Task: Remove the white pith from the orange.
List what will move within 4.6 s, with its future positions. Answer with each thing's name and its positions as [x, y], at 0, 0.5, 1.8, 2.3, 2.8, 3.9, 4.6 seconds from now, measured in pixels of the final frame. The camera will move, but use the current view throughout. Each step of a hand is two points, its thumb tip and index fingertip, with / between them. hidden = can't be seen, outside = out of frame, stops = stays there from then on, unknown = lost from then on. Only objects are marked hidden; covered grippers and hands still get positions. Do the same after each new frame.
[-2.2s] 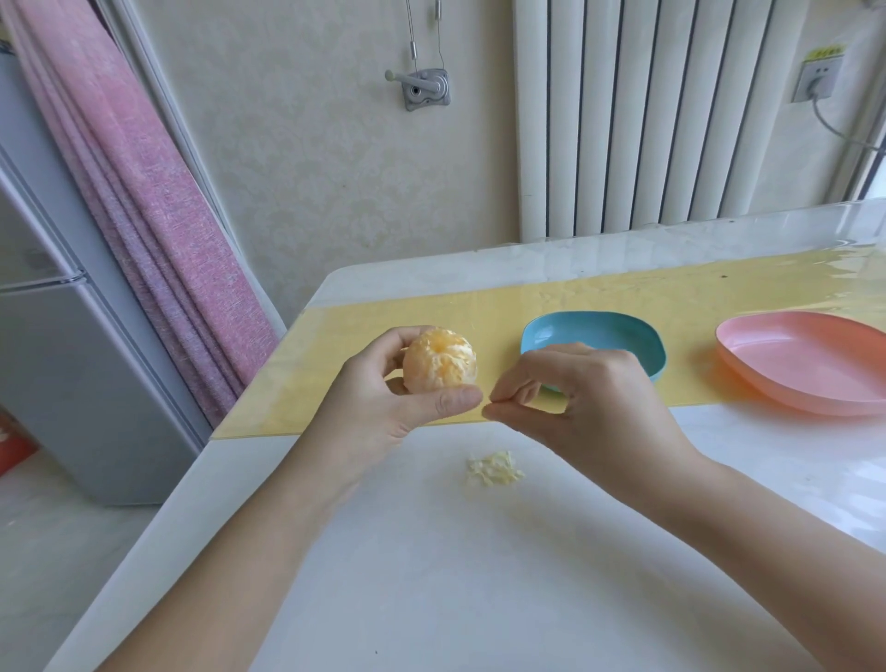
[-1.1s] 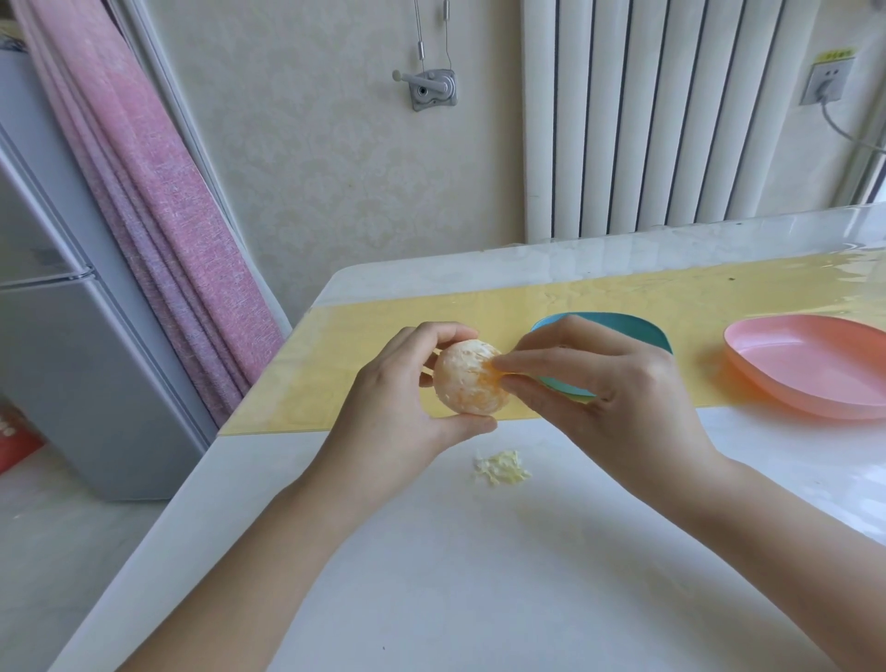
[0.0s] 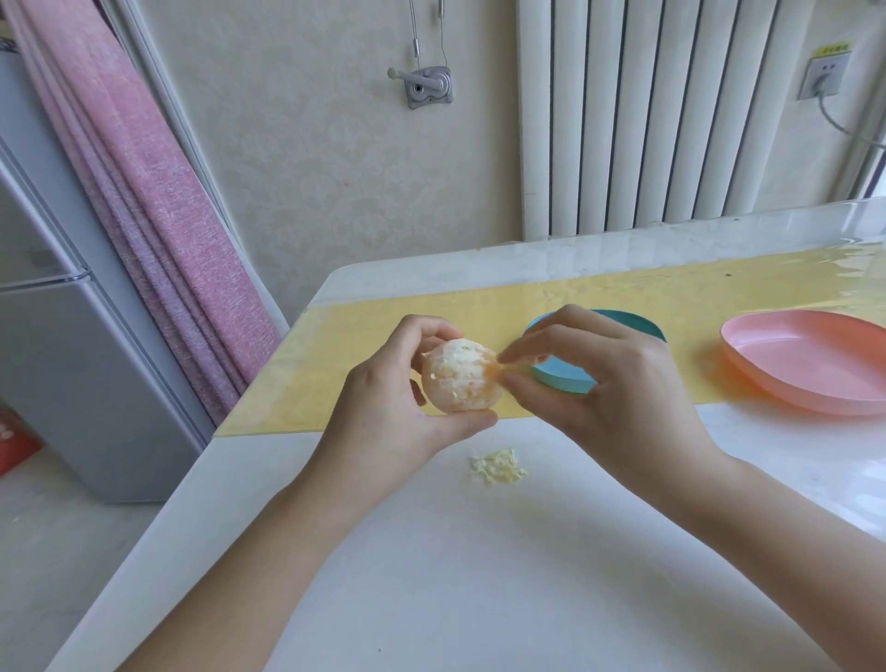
peeled orange: [461, 377] [460, 377] [444, 362] [458, 372] [480, 352] [425, 343] [436, 350]
left hand: [499, 421]/[465, 343] [503, 418]/[457, 344] [482, 386]/[438, 300] [510, 403]/[471, 303] [497, 388]/[479, 296] [403, 324]/[447, 338] [423, 322]/[450, 333]
right hand: [501, 373]/[502, 363] [483, 388]/[493, 378] [480, 380]/[485, 352] [493, 382]/[499, 380] [523, 368]/[527, 367] [498, 431]/[483, 432] [529, 416]/[481, 413]

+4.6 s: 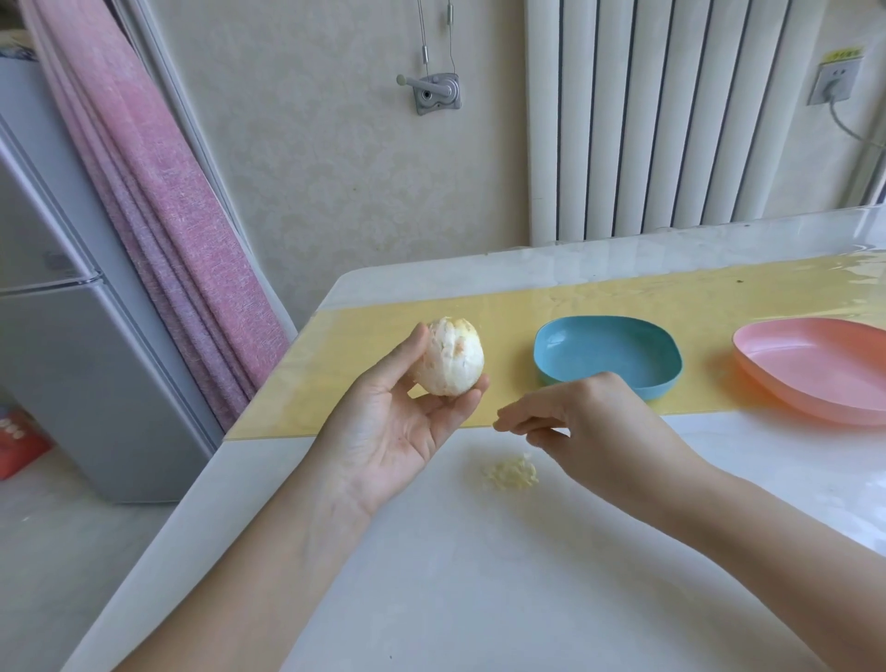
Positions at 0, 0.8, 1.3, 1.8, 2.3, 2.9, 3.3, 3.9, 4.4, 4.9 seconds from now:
peeled orange: [447, 356] [449, 370] [455, 368] [467, 359] [476, 363] [485, 373] [494, 376] [489, 372] [495, 374] [484, 358]
left hand: [435, 328]/[461, 339] [434, 349]/[473, 355] [446, 339]/[481, 347] [444, 332]/[491, 349] [460, 338]/[505, 355] [495, 360]/[513, 353] [509, 375]/[519, 363] [502, 373]/[517, 359] [499, 373]/[520, 359] [485, 353]/[513, 340]
right hand: [539, 422]/[491, 419] [506, 394]/[497, 392] [557, 387]/[517, 357] [524, 367]/[521, 361] [508, 378]/[505, 354] [521, 380]/[518, 377] [539, 380]/[534, 384] [537, 374]/[532, 383] [541, 374]/[546, 382] [523, 371]/[518, 347]

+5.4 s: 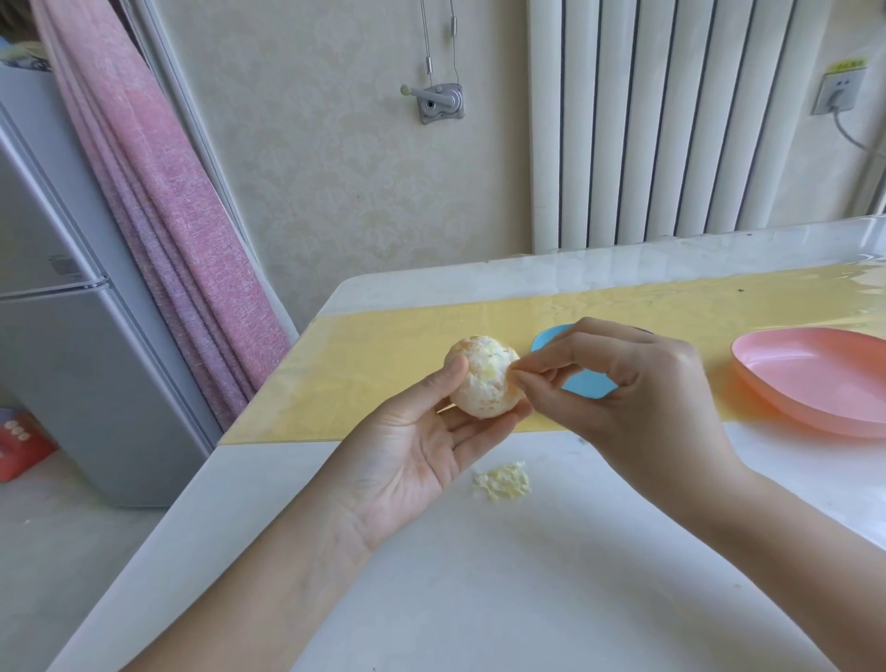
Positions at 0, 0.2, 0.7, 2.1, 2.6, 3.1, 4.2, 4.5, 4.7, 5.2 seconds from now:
peeled orange: [485, 377] [489, 379] [499, 392] [460, 371] [466, 373] [470, 376] [468, 365] [468, 365] [467, 365] [475, 358]
left hand: [481, 355]/[509, 359] [485, 362]/[511, 359] [503, 385]/[528, 375] [473, 372]/[471, 361] [475, 387]/[476, 358] [486, 392]/[474, 362] [491, 389]/[464, 352] [490, 391]/[471, 358] [492, 378]/[474, 356] [478, 362]/[486, 351]
right hand: [519, 378]/[521, 379] [524, 372]/[529, 374] [540, 361]/[546, 366] [494, 435]/[494, 410] [495, 406]/[494, 366] [498, 390]/[499, 373] [511, 373]/[515, 388] [515, 373]/[514, 387] [515, 371]/[504, 384] [514, 361]/[515, 321]

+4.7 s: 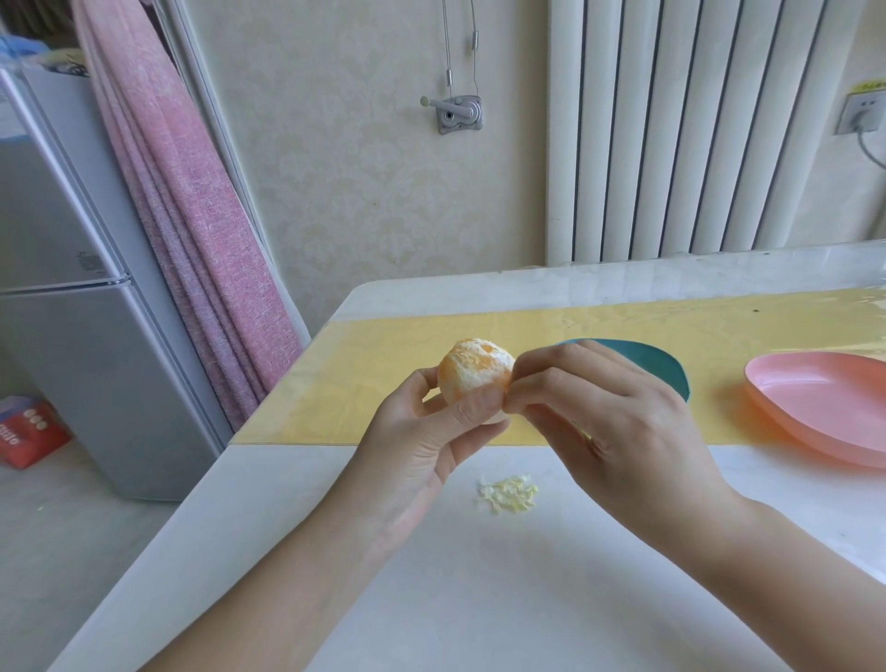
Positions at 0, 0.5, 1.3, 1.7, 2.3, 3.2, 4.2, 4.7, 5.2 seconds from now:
peeled orange: [476, 378] [484, 371] [490, 382] [492, 378] [441, 376] [438, 384] [478, 387] [480, 393] [486, 390]
left hand: [500, 393]/[483, 369] [487, 377]/[495, 364] [495, 390]/[511, 377] [496, 387]/[512, 372] [440, 361]/[455, 366] [434, 352]/[459, 363] [512, 400]/[503, 372] [519, 416]/[506, 379] [527, 440]/[521, 381]
right hand: [523, 387]/[512, 398] [522, 377]/[525, 337] [513, 392]/[524, 379] [513, 386]/[546, 386] [503, 448]/[515, 451] [508, 442]/[491, 442] [504, 418]/[521, 400] [528, 397]/[528, 402] [540, 387]/[536, 400]

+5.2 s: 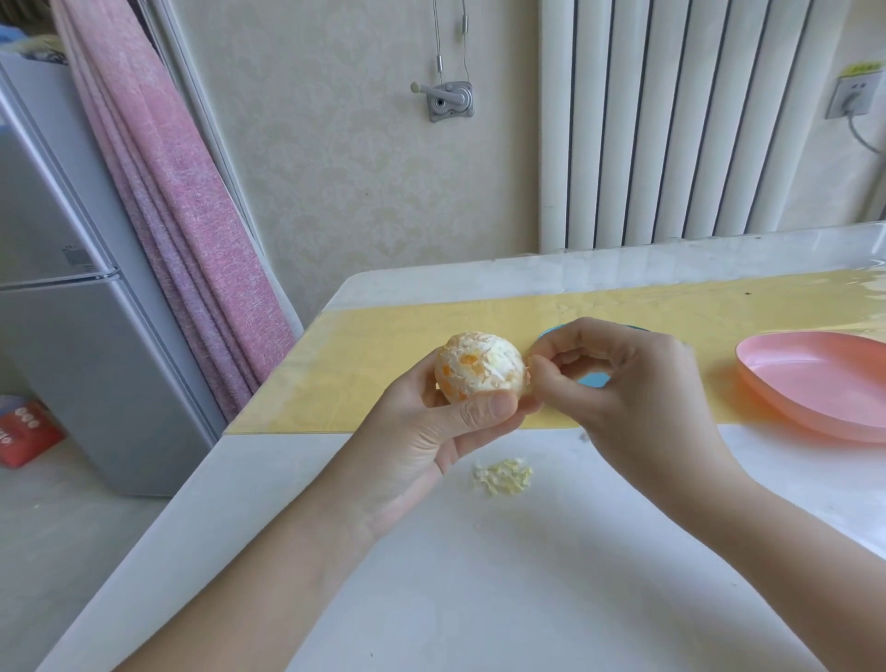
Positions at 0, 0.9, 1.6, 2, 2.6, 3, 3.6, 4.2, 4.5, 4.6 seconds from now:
peeled orange: [479, 371] [449, 370] [460, 360] [488, 375] [481, 359] [476, 351] [478, 350] [453, 345] stops
left hand: [520, 418]/[514, 362] [484, 410]/[451, 349] [497, 407]/[480, 360] [513, 424]/[505, 377] [515, 414]/[472, 353] [503, 397]/[469, 347] [512, 394]/[471, 350] [451, 356]/[472, 352] [458, 366]/[470, 354] [461, 364]/[465, 348]
right hand: [533, 367]/[529, 380] [518, 401]/[484, 414] [512, 382]/[496, 381] [502, 382]/[496, 358] [513, 373]/[515, 371] [514, 367]/[508, 341] [519, 365]/[525, 366] [518, 392]/[500, 384] [492, 416]/[517, 414] [496, 404]/[515, 405]

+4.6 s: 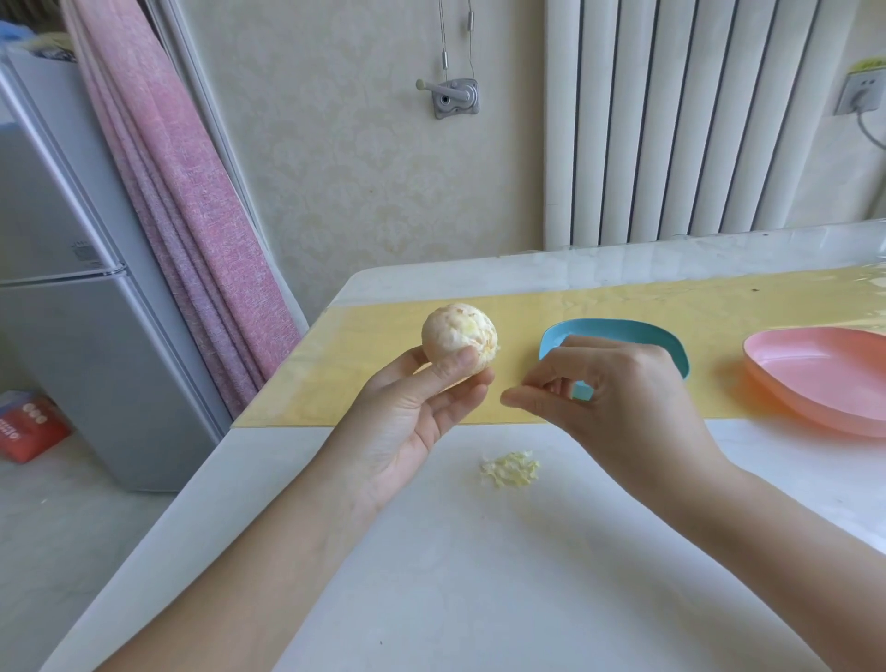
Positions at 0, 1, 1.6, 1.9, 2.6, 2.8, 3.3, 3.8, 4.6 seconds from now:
peeled orange: [460, 339] [481, 360] [478, 353] [469, 348] [480, 352] [480, 347] [481, 348] [484, 346] [485, 339]
left hand: [470, 356]/[473, 342] [539, 403]/[462, 348] [528, 390]/[468, 339] [497, 394]/[451, 320] [501, 388]/[471, 314] [509, 389]/[467, 314] [500, 384]/[476, 308] [505, 385]/[481, 302] [521, 381]/[470, 304]
right hand: [504, 397]/[523, 397] [524, 367]/[526, 373] [534, 360]/[520, 360] [515, 366]/[545, 374] [503, 390]/[538, 372] [504, 376]/[535, 343] [508, 369]/[557, 345] [522, 359]/[568, 378] [521, 353]/[555, 347]

